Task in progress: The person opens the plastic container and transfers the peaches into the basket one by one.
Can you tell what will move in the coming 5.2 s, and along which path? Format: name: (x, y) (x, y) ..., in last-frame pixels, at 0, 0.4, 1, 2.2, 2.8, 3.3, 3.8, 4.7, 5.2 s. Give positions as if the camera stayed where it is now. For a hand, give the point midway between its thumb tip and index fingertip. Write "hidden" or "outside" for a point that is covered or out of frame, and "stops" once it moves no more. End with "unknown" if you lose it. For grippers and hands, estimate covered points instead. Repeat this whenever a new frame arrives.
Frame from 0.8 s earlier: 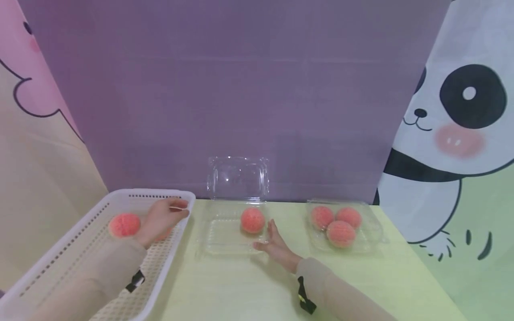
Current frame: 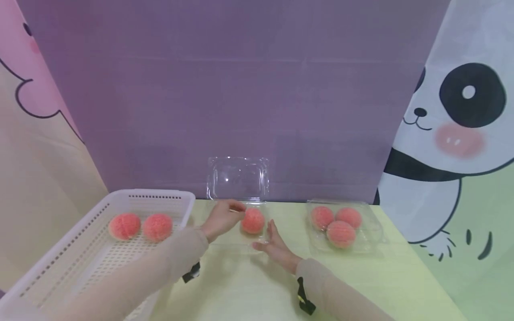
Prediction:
pink peach: (253, 221) (253, 221) (253, 221) (256, 222) (256, 221) (256, 218) (255, 212) (249, 221) (215, 207)
left hand: (247, 212) (253, 211) (253, 211) (261, 219) (261, 222) (263, 217) (260, 211) (255, 221) (223, 206)

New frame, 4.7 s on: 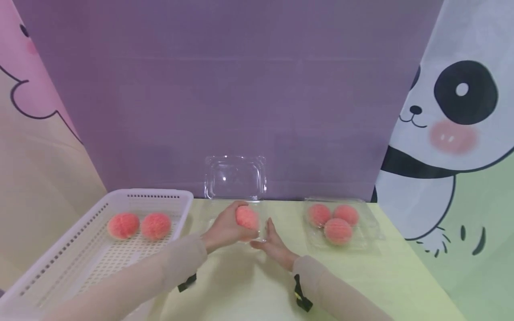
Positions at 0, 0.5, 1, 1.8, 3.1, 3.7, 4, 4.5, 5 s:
pink peach: (247, 218) (213, 205) (178, 198) (131, 216) (114, 241) (117, 243) stops
left hand: (253, 218) (221, 204) (186, 196) (144, 216) (124, 237) (125, 238) (128, 239) stops

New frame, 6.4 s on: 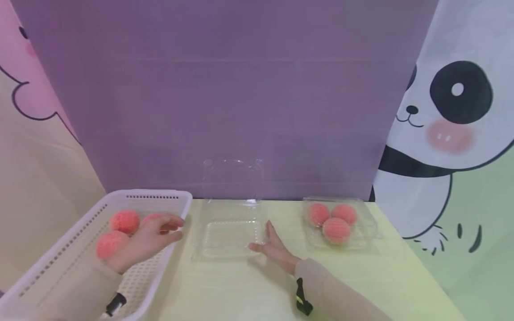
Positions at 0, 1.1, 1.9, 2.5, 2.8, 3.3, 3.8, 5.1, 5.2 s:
clear plastic clamshell container: (230, 220) (229, 236) stops
clear plastic clamshell container: (339, 224) (339, 224) (339, 224) (339, 224) (339, 223) (333, 226) (319, 234) (303, 241) (302, 240)
pink peach: (318, 214) (318, 214) (318, 214) (318, 214) (319, 215) (314, 217) (300, 225) (284, 233) (284, 232)
pink peach: (344, 215) (344, 215) (344, 215) (344, 215) (345, 216) (340, 218) (328, 226) (312, 232) (312, 232)
pink peach: (336, 230) (336, 230) (336, 230) (336, 230) (337, 231) (331, 234) (317, 243) (302, 251) (301, 252)
left hand: (186, 228) (238, 242) (303, 215) (318, 215) (320, 219) (312, 227) (297, 237) (283, 243) (285, 244)
right hand: (261, 232) (316, 251) (380, 225) (372, 221) (367, 223) (362, 227) (349, 236) (334, 244) (334, 245)

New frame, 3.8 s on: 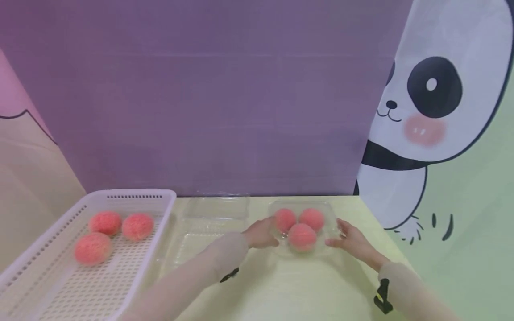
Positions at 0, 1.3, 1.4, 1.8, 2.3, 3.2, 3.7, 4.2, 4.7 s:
clear plastic clamshell container: (303, 228) (287, 236) (286, 235) (286, 233) (286, 231) stops
pink peach: (284, 220) (269, 229) (269, 228) (269, 226) (269, 224) (268, 219) stops
pink peach: (312, 220) (296, 227) (296, 227) (295, 225) (294, 223) (294, 218) stops
pink peach: (301, 237) (285, 246) (284, 247) (284, 244) (281, 240) (279, 231) stops
left hand: (281, 232) (267, 238) (269, 239) (272, 240) (274, 239) (279, 236) stops
right hand: (332, 229) (318, 238) (317, 238) (317, 235) (316, 234) (314, 232) stops

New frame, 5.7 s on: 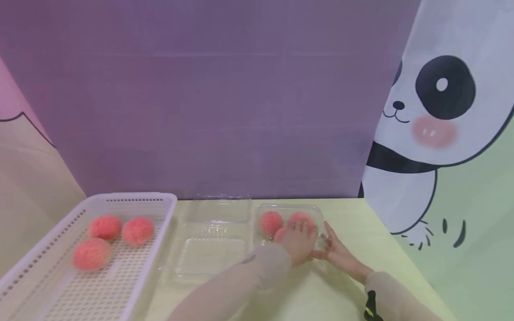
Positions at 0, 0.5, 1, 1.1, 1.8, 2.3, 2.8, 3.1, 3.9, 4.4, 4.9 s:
clear plastic clamshell container: (290, 232) (290, 231) (291, 232) (291, 231) (291, 231) (290, 230) (290, 230) (291, 231) (291, 228) (289, 225) (288, 221)
left hand: (316, 241) (318, 239) (318, 238) (319, 238) (316, 239) (314, 238) (312, 232) (285, 224) (267, 205) (262, 193) (258, 188)

